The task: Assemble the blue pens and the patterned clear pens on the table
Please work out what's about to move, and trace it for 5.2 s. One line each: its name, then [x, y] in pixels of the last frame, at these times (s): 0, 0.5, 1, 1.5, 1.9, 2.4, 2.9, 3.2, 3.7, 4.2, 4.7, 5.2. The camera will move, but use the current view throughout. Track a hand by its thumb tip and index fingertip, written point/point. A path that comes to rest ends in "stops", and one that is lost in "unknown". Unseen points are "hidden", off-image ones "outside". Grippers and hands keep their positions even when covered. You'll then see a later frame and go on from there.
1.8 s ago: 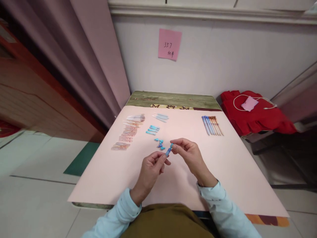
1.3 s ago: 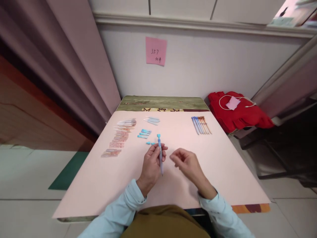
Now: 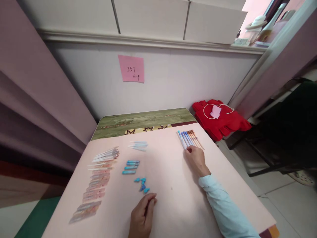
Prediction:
blue pen with teal topper: [182, 139] [183, 141] [184, 141] [186, 145] stops
pale blue pen barrel with refill: [138, 149] [138, 149] [138, 149] [138, 149] [138, 149] [137, 150] [159, 167] [159, 167] [156, 170] [156, 171] [155, 175] [156, 175]
turquoise pen upper section: [129, 173] [129, 173] [129, 173] [129, 173] [129, 173] [129, 173] [133, 175] [133, 175] [127, 177] [127, 183] [134, 184] [126, 180]
left hand: [155, 203]/[156, 198] [154, 201]/[155, 194] [154, 202]/[157, 196] [138, 194]/[140, 189] [114, 181]/[114, 180] [117, 181]/[116, 179] [127, 178]/[131, 173] [128, 179]/[132, 176] [126, 182]/[123, 180] [121, 187]/[128, 180] [131, 190]/[131, 188] [126, 188]/[125, 181]
right hand: [188, 151]/[186, 151] [189, 151]/[187, 152] [191, 151]/[191, 150] [162, 169]/[162, 171] [148, 151]/[146, 153] [145, 153]/[144, 152] [163, 175]/[164, 172] [163, 175]/[164, 172] [163, 177]/[163, 175] [164, 178]/[164, 176] [163, 181]/[163, 180] [164, 178]/[164, 176]

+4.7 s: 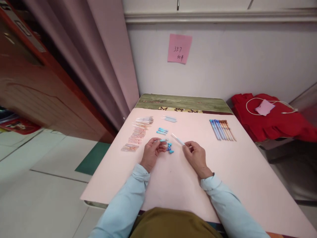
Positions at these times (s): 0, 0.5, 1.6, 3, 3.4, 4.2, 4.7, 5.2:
turquoise pen upper section: [162, 140] [157, 136] [170, 145] [173, 147] [169, 145] [156, 136] stops
left hand: [161, 140]/[160, 140] [157, 139]/[156, 135] [171, 146]/[172, 144] [168, 144]/[169, 143] [164, 142]/[164, 142] [152, 136]/[152, 136] stops
right hand: [186, 147]/[185, 147] [186, 146]/[186, 145] [176, 152]/[175, 153] [179, 151]/[181, 149] [178, 152]/[180, 147] [182, 149]/[182, 151] [184, 148]/[184, 149] [180, 148]/[180, 146]

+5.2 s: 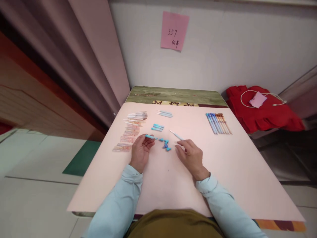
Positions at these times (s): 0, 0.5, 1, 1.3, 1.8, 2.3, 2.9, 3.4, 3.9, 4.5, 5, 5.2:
turquoise pen upper section: [151, 137] [151, 139] [150, 139] [150, 139] [150, 139] [150, 138] [155, 138] [154, 139] [164, 144] [164, 144] [152, 137] [152, 138]
left hand: [146, 135]/[147, 135] [149, 140]/[150, 136] [147, 138]/[149, 136] [147, 138]/[148, 136] [147, 137]/[148, 136] [147, 137]/[149, 136] [151, 136]/[152, 136] [150, 136]/[152, 136] [160, 140]/[160, 141] [158, 140]/[160, 141] [149, 138]/[150, 136] [149, 138]/[150, 137]
right hand: [178, 145]/[177, 143] [170, 149]/[167, 147] [170, 150]/[169, 149] [169, 146]/[167, 146] [166, 144]/[165, 146] [166, 147]/[165, 148] [170, 143]/[167, 145] [165, 155]/[165, 154] [175, 152]/[175, 151] [169, 149]/[172, 149] [166, 143]/[167, 144] [166, 141]/[167, 143]

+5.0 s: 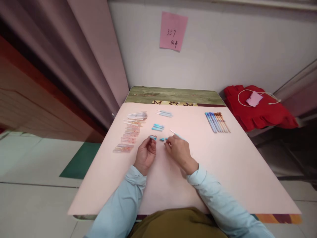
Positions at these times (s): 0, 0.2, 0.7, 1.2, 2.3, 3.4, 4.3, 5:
pale blue pen barrel with refill: [175, 134] [175, 134] [175, 134] [175, 134] [175, 134] [177, 147] [175, 150] [172, 149]
turquoise pen upper section: [154, 138] [153, 139] [154, 139] [158, 139] [164, 144] [158, 141] stops
left hand: [150, 139]/[151, 136] [150, 139]/[151, 137] [150, 139]/[152, 137] [153, 139]/[155, 138] [160, 140]/[161, 141] [153, 138]/[155, 138] [155, 137]/[156, 139] [161, 140]/[160, 140]
right hand: [167, 143]/[168, 144] [167, 141]/[168, 143] [169, 141]/[169, 142] [169, 147]/[171, 147] [167, 152]/[170, 150] [183, 152]/[180, 149] [178, 151]/[177, 149] [173, 151]/[174, 150]

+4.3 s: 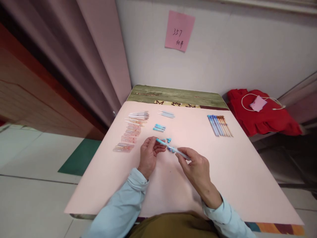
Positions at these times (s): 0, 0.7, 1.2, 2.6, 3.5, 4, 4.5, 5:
pale blue pen barrel with refill: [178, 152] [175, 151] [171, 148] [172, 148] [175, 149] [171, 149] [171, 150] [173, 152]
left hand: [157, 137]/[157, 140] [163, 141]/[161, 141] [165, 142]/[163, 141] [166, 143]/[164, 142] [162, 140]/[163, 141] stops
right hand: [180, 153]/[178, 150] [174, 153]/[176, 152] [176, 149]/[175, 154] [176, 149]/[178, 151] [175, 151]/[177, 152] [173, 151]/[175, 156] [174, 151]/[174, 158] [173, 155]/[174, 156]

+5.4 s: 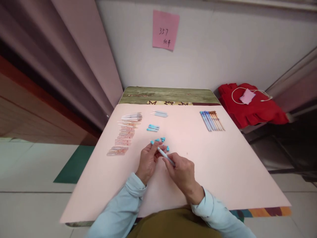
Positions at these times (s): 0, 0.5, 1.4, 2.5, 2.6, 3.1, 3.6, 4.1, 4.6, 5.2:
pale blue pen barrel with refill: [166, 157] [148, 161] [162, 160] [150, 157] [154, 155] [163, 158] [163, 157] [165, 156] [168, 148] [179, 136]
turquoise pen upper section: [155, 145] [148, 143] [163, 140] [152, 142] [158, 141] [168, 144] [168, 144] [170, 143] [164, 129] [175, 123]
small teal pen topper: [167, 149] [167, 149] hidden [170, 147] [174, 138] [172, 134] [171, 137] [171, 137] [162, 120] [173, 116]
left hand: [159, 143]/[162, 144] [149, 139]/[151, 140] [165, 141]/[169, 145] [153, 141]/[156, 141] [157, 141]/[160, 140] [168, 143]/[170, 143] [169, 143]/[172, 142] [170, 141]/[173, 142] [167, 133]/[169, 132] [173, 129]/[173, 126]
right hand: [166, 158]/[168, 159] [189, 153]/[189, 153] [167, 136]/[160, 140] [171, 146]/[168, 145] [176, 136]/[172, 136] [175, 130]/[168, 133] [172, 134]/[167, 136] [172, 133]/[166, 139] [178, 133]/[178, 136] [182, 142]/[182, 144]

